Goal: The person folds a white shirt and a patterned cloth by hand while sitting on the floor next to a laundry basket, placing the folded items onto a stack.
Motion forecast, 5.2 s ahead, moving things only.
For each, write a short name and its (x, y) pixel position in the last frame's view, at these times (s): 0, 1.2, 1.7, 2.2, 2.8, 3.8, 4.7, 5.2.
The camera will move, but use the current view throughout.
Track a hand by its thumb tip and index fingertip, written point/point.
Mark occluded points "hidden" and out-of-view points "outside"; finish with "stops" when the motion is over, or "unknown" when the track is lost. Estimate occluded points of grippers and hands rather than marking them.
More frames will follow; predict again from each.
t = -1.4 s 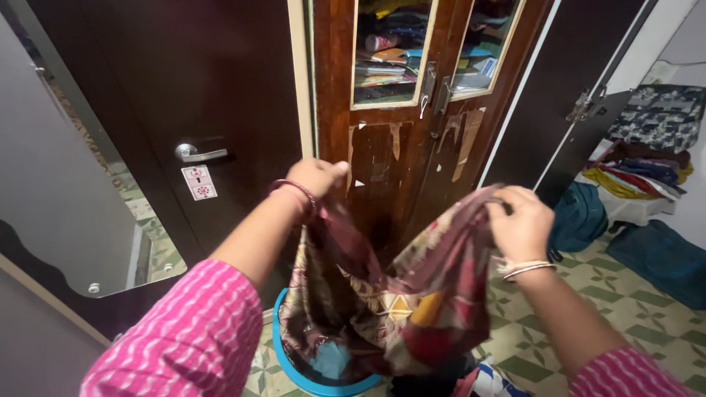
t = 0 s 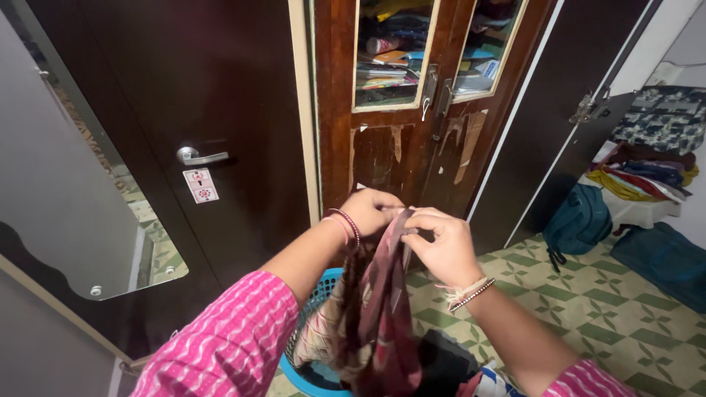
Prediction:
maroon patterned cloth: (373, 307) (378, 274) (384, 300) (379, 311) (353, 323) (354, 295) (353, 314) (357, 309)
left hand: (399, 211)/(399, 208) (241, 185)/(238, 178) (124, 211)/(119, 206) (345, 180)/(339, 186) (382, 206)/(378, 205) (143, 218)/(134, 221) (378, 211)/(375, 216) (376, 218)/(373, 211)
right hand: (407, 235)/(408, 226) (544, 210)/(529, 196) (649, 218)/(646, 209) (463, 188)/(455, 178) (379, 219)/(379, 200) (552, 204)/(545, 190) (389, 230)/(383, 216) (397, 226)/(392, 213)

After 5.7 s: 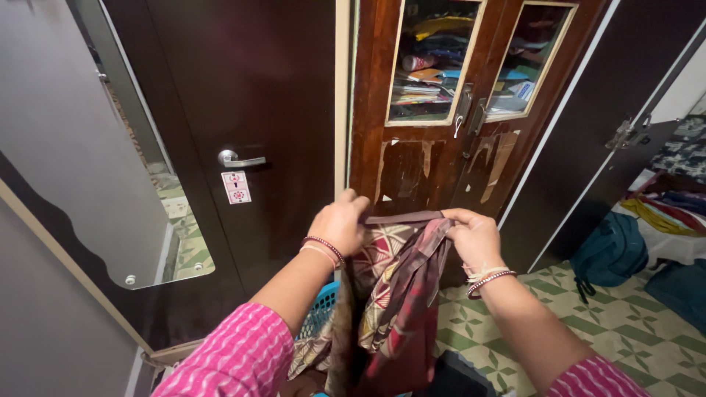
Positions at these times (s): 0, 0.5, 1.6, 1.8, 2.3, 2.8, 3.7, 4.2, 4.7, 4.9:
left hand: (365, 228)/(368, 214) (164, 202)/(162, 205) (384, 237)/(380, 226) (314, 216)/(316, 216) (169, 186)/(168, 182) (359, 201)/(354, 200) (396, 237)/(402, 225) (350, 225)/(349, 224) (333, 235)/(331, 236) (279, 245)/(280, 236)
right hand: (447, 229)/(440, 215) (591, 222)/(592, 212) (413, 243)/(410, 234) (439, 238)/(433, 229) (569, 231)/(570, 226) (425, 236)/(417, 219) (402, 255)/(401, 225) (435, 241)/(429, 228) (490, 233)/(481, 220) (497, 233)/(491, 220)

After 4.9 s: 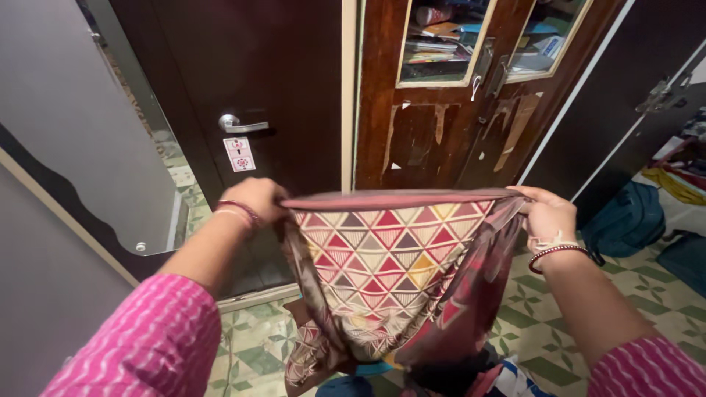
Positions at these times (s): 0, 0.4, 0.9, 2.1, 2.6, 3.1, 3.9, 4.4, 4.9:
maroon patterned cloth: (392, 281) (376, 281) (375, 288) (378, 301) (380, 301) (380, 299) (384, 294) (393, 294) (395, 287)
left hand: (287, 215)/(287, 205) (206, 189)/(209, 188) (215, 172)/(228, 154) (391, 212)/(395, 214) (394, 206)/(391, 209) (395, 216)/(392, 218) (403, 214)/(402, 215) (418, 215)/(412, 209) (414, 211)/(412, 209)
right hand: (516, 203)/(510, 190) (521, 210)/(514, 195) (490, 222)/(477, 206) (403, 223)/(402, 214) (407, 223)/(405, 217) (412, 220)/(411, 216) (413, 222)/(412, 218) (422, 197)/(419, 197) (424, 202)/(433, 189)

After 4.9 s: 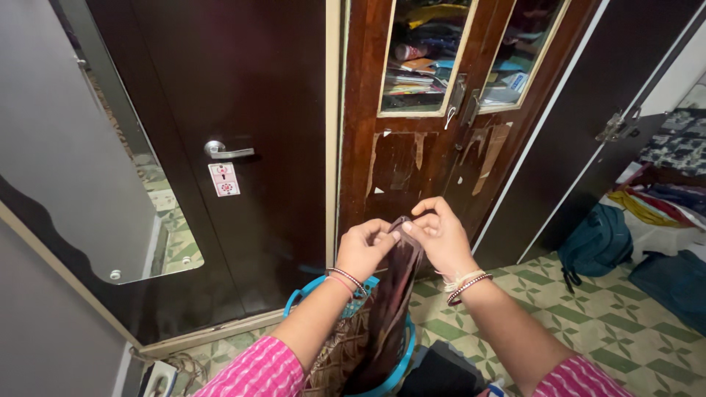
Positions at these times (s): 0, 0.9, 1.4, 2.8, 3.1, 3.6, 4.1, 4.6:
maroon patterned cloth: (381, 314) (382, 314) (384, 314) (383, 312) (385, 312) (393, 312) (397, 310) (398, 307)
left hand: (398, 237)/(396, 234) (399, 235)/(401, 240) (392, 243)/(402, 240) (384, 245)/(388, 242) (380, 243)/(383, 239) (386, 270)/(401, 256) (410, 265)/(403, 264) (426, 265)/(414, 275)
right hand: (407, 227)/(415, 215) (411, 228)/(413, 224) (420, 217)/(422, 212) (422, 214)/(420, 210) (422, 214)/(420, 208) (429, 213)/(425, 208) (441, 213)/(439, 208) (454, 206)/(453, 203)

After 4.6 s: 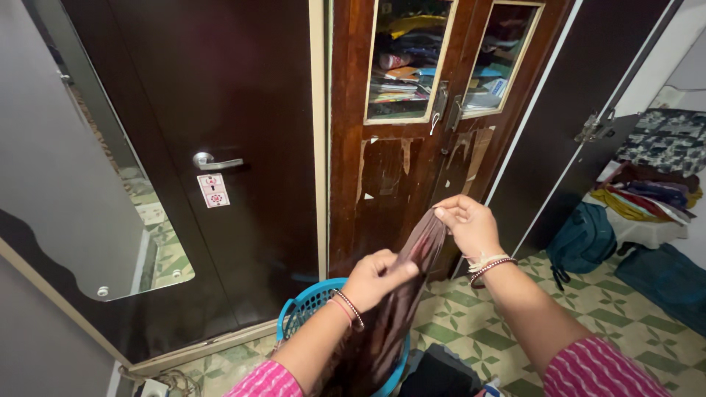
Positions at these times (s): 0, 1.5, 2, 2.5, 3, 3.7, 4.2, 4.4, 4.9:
maroon patterned cloth: (386, 314) (412, 323) (434, 324) (444, 345) (496, 356) (520, 362) (491, 365) (467, 369) outside
left hand: (412, 270)/(401, 281) outside (412, 358)/(408, 356) (433, 385)/(437, 375) (465, 392)/(495, 355) (484, 395)/(507, 354) (447, 395)/(454, 349) (408, 376)/(405, 348) (339, 386)/(347, 368)
right hand: (437, 212)/(437, 208) (525, 189)/(523, 185) (557, 209)/(553, 204) (591, 230)/(587, 223) (634, 256)/(628, 252) (644, 269)/(637, 265) (637, 272)/(629, 267) (647, 286)/(636, 282) outside

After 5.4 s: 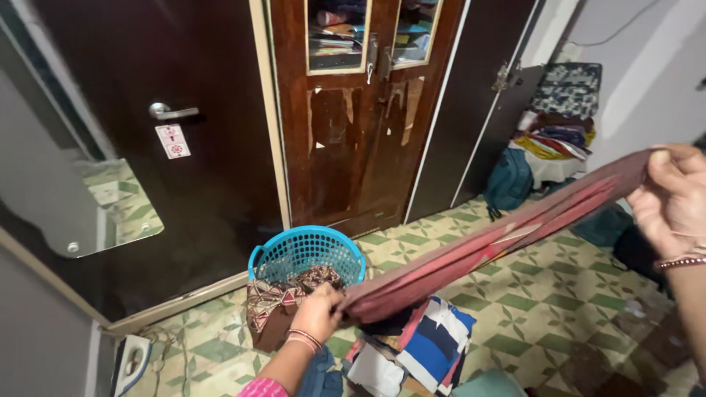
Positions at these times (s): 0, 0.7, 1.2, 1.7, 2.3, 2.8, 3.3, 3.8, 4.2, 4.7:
maroon patterned cloth: (447, 268) (436, 267) (340, 251) (330, 294) (302, 295) (295, 295) (311, 291) (305, 296) (339, 333) (333, 329)
left hand: (337, 313)/(344, 300) (263, 290)/(264, 282) (84, 154)/(84, 142) (8, 268)/outside outside outside/(6, 281) outside (29, 290)/(17, 289) (229, 234)/(226, 233) (340, 227)/(338, 226)
right hand: (653, 166)/(661, 166) (609, 171)/(617, 168) (561, 150)/(563, 149) (539, 146)/(541, 147) (496, 163)/(497, 163) (509, 161)/(508, 161) (523, 160)/(523, 159) (520, 162)/(522, 163) (434, 169)/(431, 166) (349, 237)/(346, 234)

